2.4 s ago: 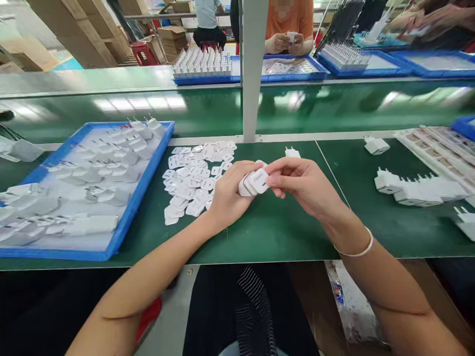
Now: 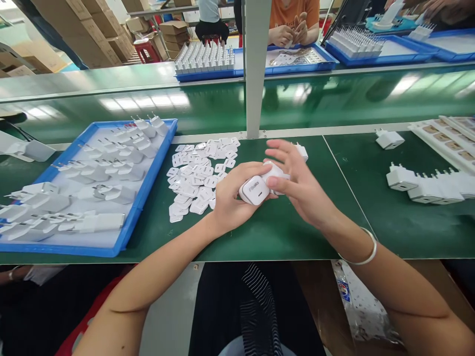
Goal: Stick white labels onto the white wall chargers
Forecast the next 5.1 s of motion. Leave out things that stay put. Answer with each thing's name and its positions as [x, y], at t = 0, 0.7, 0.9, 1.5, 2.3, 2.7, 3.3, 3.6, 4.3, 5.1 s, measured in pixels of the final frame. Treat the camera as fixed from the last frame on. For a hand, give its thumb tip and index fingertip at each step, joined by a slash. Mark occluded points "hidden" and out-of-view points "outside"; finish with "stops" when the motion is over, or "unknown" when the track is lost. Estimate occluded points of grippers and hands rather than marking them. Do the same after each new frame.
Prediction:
pair of white wall chargers: [401, 178] [401, 178] [401, 178] [401, 178] [401, 178] [401, 178] [401, 178] [401, 178] [402, 171] [279, 199]
left hand: [277, 193]/[274, 170] [271, 188]/[275, 172] [269, 189]/[278, 173] [277, 196]/[277, 171] [77, 156]/[77, 143] unknown
right hand: [260, 181]/[268, 149] [249, 203]/[252, 169] [251, 199]/[251, 171] [286, 148]/[255, 145] [262, 176]/[259, 174] [256, 180]/[257, 182] [255, 178]/[256, 178] [265, 154]/[265, 158] [398, 163]/[426, 169] [273, 207]/[288, 157]

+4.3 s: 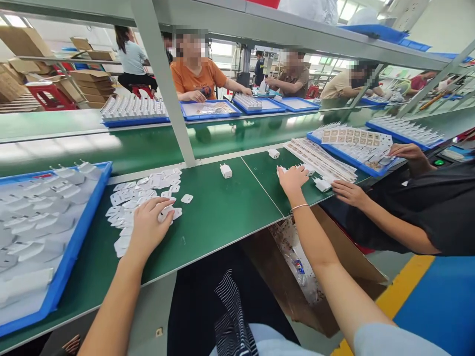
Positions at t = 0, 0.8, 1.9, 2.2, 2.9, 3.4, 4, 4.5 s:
pair of white wall chargers: [283, 172] [214, 206] [148, 344] [148, 306] [194, 207] [189, 209] [180, 204] [177, 201]
stack of white labels: hidden hidden hidden hidden [191, 194] [184, 192] [178, 188] [175, 185]
left hand: [173, 209]/[176, 203] [207, 227]/[210, 205] [166, 338]/[159, 316] [163, 309]/[158, 289] [182, 210]/[196, 199] [197, 216]/[198, 204] [193, 212]/[191, 196] [190, 207]/[185, 187]
right hand: [280, 169]/[293, 169] [214, 214]/[216, 177] [150, 217]/[141, 213] [157, 203]/[150, 199] [187, 191]/[191, 186] [184, 195]/[193, 195] [185, 189]/[193, 188] [189, 182]/[192, 183]

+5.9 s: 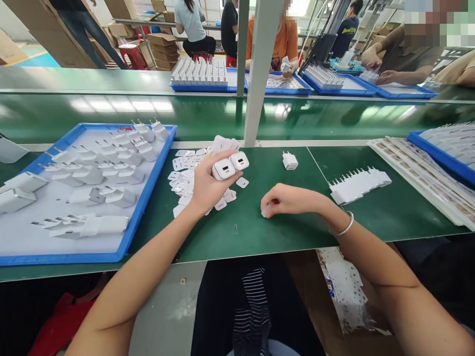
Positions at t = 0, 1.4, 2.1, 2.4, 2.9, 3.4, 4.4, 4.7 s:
pair of white wall chargers: [231, 165] [249, 184] [250, 186] [250, 187] [250, 189] [250, 188] [247, 185] [249, 189]
stack of white labels: [224, 145] [242, 162] [245, 163] [246, 164] [247, 167] [246, 166] [247, 163] [252, 167]
white printed label: [266, 211] [259, 179] [258, 180] [258, 181] [258, 184] [258, 183] [257, 182] [259, 187]
left hand: [243, 174]/[238, 153] [254, 184]/[254, 170] [256, 187]/[256, 172] [256, 188]/[258, 172] [257, 189]/[261, 175] [256, 189]/[261, 175] [261, 192]/[257, 174] [263, 198]/[262, 182]
right hand: [267, 214]/[267, 217] [262, 180]/[267, 183] [262, 181]/[269, 184] [260, 181]/[272, 188] [260, 183]/[273, 189] [258, 183]/[272, 189] [249, 194]/[270, 193] [261, 169]/[270, 179]

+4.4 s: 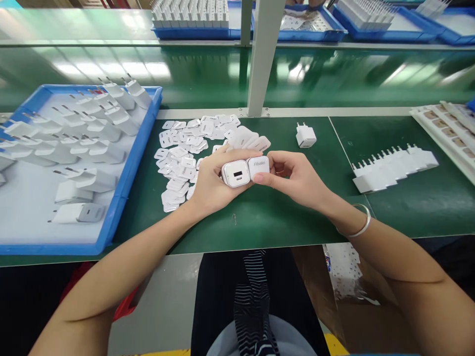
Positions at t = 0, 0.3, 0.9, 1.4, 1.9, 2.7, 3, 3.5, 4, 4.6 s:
pair of white wall chargers: [246, 171] [249, 176] [243, 163] [244, 171] [248, 179] [250, 180] [251, 181] [252, 183] [253, 181] [255, 184]
stack of white labels: [247, 140] [253, 147] [240, 135] [245, 142] [252, 150] [252, 151] [254, 153] [255, 157] [253, 151] [258, 158]
white printed label: [259, 167] [262, 174] [254, 160] hidden hidden hidden hidden hidden [266, 175] [266, 177]
white printed label: hidden [271, 154] [281, 133] [257, 171] [250, 180] [249, 181] [250, 183] [251, 185] [247, 184] [252, 187]
left hand: [264, 180]/[260, 157] [266, 188]/[266, 168] [257, 178]/[256, 150] [261, 176]/[263, 158] [266, 182]/[268, 174] [265, 180]/[268, 168] [261, 181]/[267, 169] [261, 182]/[268, 170] [266, 183]/[272, 165] [262, 182]/[271, 172]
right hand: [248, 186]/[276, 182] [267, 150]/[277, 163] [273, 140]/[276, 146] [261, 181]/[261, 166] [257, 185]/[257, 175] [253, 190]/[265, 170] [253, 187]/[272, 171] [253, 192]/[273, 173] [256, 179]/[288, 169] [247, 185]/[278, 167]

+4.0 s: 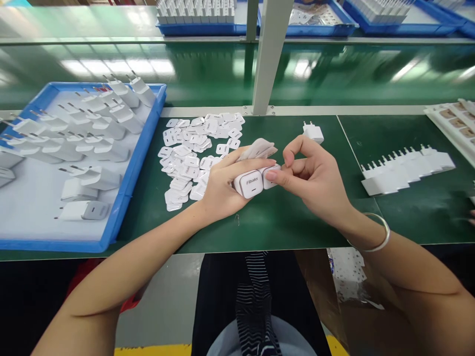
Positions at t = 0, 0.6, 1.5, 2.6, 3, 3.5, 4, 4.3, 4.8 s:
pair of white wall chargers: [258, 181] [260, 185] [258, 180] [251, 170] [48, 198] outside hidden hidden hidden
stack of white labels: [258, 150] [263, 158] [263, 149] [251, 140] [9, 152] [5, 157] [2, 161] [239, 156] [252, 136]
white printed label: [272, 176] [271, 178] [271, 180] [264, 169] hidden hidden hidden hidden hidden
white printed label: [252, 184] [257, 187] [248, 179] [243, 171] hidden hidden hidden hidden hidden
pair of white wall chargers: [376, 180] [376, 180] [376, 180] [376, 180] [376, 180] [376, 180] [376, 180] [376, 180] [367, 172]
left hand: [270, 183]/[278, 165] [266, 182]/[277, 172] [274, 199]/[276, 171] [266, 184]/[266, 160] [95, 195]/[73, 161] [38, 217]/[34, 216] [75, 232]/[54, 167] [260, 216]/[255, 159] [273, 176]/[266, 140]
right hand: [261, 180]/[294, 170] [251, 186]/[283, 167] [265, 188]/[282, 166] [300, 135]/[306, 139] [272, 160]/[278, 157] [259, 171]/[261, 164] [261, 162]/[261, 156] [292, 162]/[295, 146] [353, 180]/[391, 172]

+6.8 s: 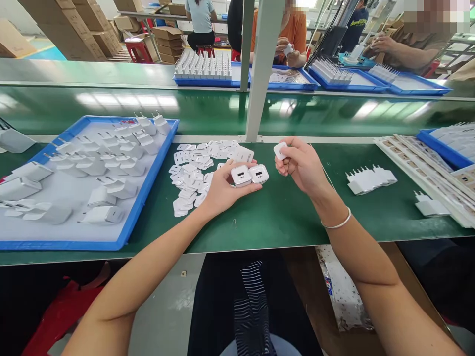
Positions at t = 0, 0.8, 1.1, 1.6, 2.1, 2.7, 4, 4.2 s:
stack of white labels: [241, 154] [243, 156] [245, 158] [246, 160] [246, 162] [248, 166] [258, 169] [257, 171]
pair of white wall chargers: [249, 175] [250, 178] [252, 182] [252, 184] [252, 185] [254, 189] [261, 193] [259, 194]
white printed label: [281, 150] [262, 174] [263, 178] [263, 180] [263, 181] [264, 184] [271, 193] [268, 194]
left hand: [262, 188]/[258, 167] [258, 188]/[261, 165] [261, 191]/[262, 169] [262, 192]/[262, 171] [261, 191]/[262, 172] [262, 195]/[265, 176] [269, 205]/[271, 187] [268, 207]/[269, 188]
right hand: [281, 149]/[281, 149] [262, 175]/[263, 168] [263, 177]/[262, 171] [261, 181]/[261, 174] [262, 184]/[270, 173] [261, 186]/[272, 173] [260, 172]/[266, 176] [261, 175]/[264, 178]

